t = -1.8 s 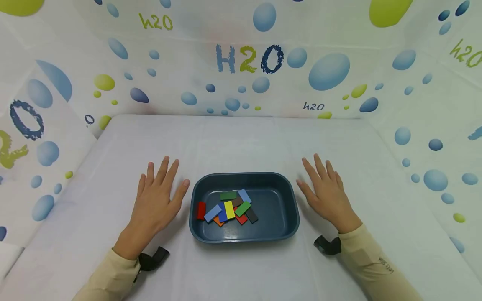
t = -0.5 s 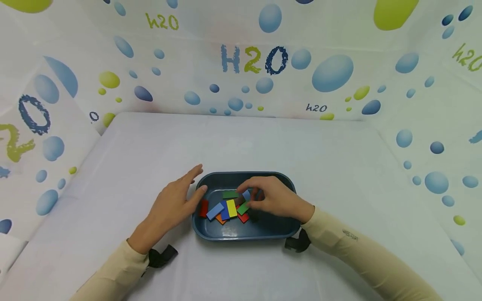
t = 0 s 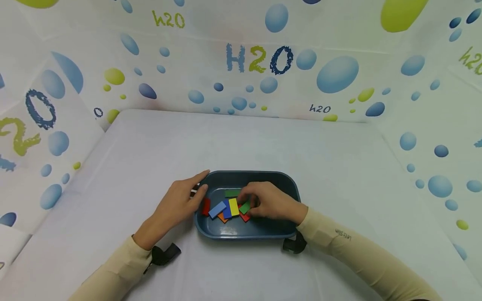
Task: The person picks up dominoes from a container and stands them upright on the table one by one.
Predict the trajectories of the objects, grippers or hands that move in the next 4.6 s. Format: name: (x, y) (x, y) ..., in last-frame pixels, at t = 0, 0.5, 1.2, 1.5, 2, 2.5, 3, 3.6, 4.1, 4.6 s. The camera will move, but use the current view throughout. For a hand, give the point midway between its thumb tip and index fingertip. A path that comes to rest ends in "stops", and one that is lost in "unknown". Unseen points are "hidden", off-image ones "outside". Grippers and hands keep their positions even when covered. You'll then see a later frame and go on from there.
green domino: (245, 207) (244, 204) (248, 198) (258, 187) (273, 180) (290, 163) (303, 157) (303, 161) stops
right hand: (236, 208) (235, 207) (241, 199) (252, 191) (267, 184) (283, 167) (295, 158) (297, 161) (297, 163) (301, 161)

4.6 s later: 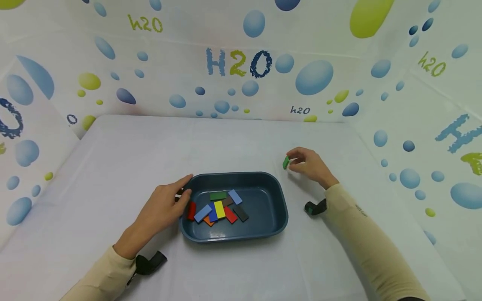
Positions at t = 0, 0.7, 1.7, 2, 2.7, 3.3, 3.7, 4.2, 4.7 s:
light blue domino: (203, 213) (203, 213) (203, 213) (203, 213) (202, 212) (203, 205) (205, 202) (213, 193) (228, 178)
right hand: (283, 161) (256, 156) (203, 197) (200, 203) (198, 210) (199, 206) (201, 202) (206, 191) (219, 173)

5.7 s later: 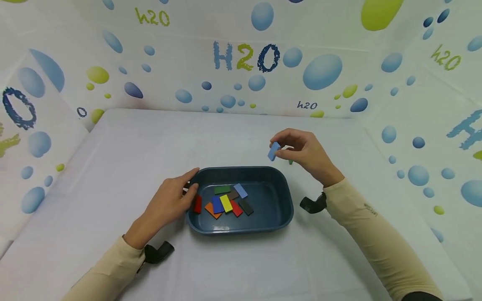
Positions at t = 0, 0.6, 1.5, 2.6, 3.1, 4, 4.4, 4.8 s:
light blue domino: (274, 151) (296, 146) (301, 152) (297, 156) stops
right hand: (266, 148) (289, 142) (295, 149) (291, 155) (297, 145) (226, 153) (211, 182) (210, 194)

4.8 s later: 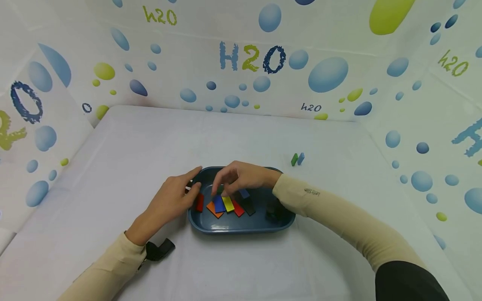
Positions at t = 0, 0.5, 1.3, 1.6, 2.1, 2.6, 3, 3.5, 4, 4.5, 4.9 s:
dark blue domino: (219, 204) (219, 204) (216, 200) (215, 200) (218, 197) (235, 176) (240, 168) (263, 157) (287, 152) (304, 149) (312, 150)
right hand: (213, 193) (211, 196) (209, 200) (209, 200) (212, 194) (224, 177) (230, 168) (252, 159) (276, 150) (294, 149) (303, 148)

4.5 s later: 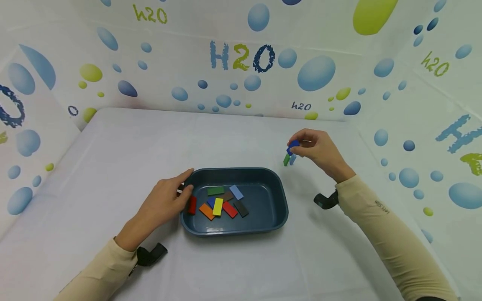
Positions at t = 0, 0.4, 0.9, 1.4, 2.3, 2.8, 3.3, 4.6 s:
dark blue domino: (293, 147) (302, 148) (300, 152) (297, 153) stops
right hand: (284, 147) (293, 147) (293, 151) (291, 154) (289, 156) (290, 156) (298, 146) (225, 159)

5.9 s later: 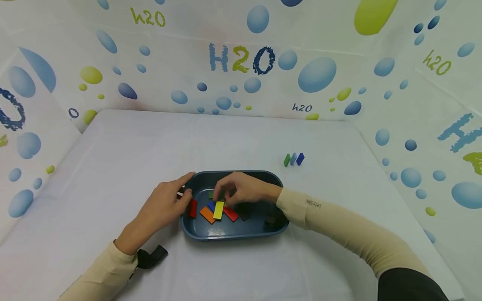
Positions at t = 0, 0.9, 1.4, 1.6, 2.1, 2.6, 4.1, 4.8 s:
yellow domino: (218, 210) (213, 210) (216, 206) (217, 205) (223, 196) (238, 176) (285, 164) (288, 168)
right hand: (214, 203) (211, 206) (214, 204) (214, 203) (214, 193) (228, 171) (280, 159) (284, 164)

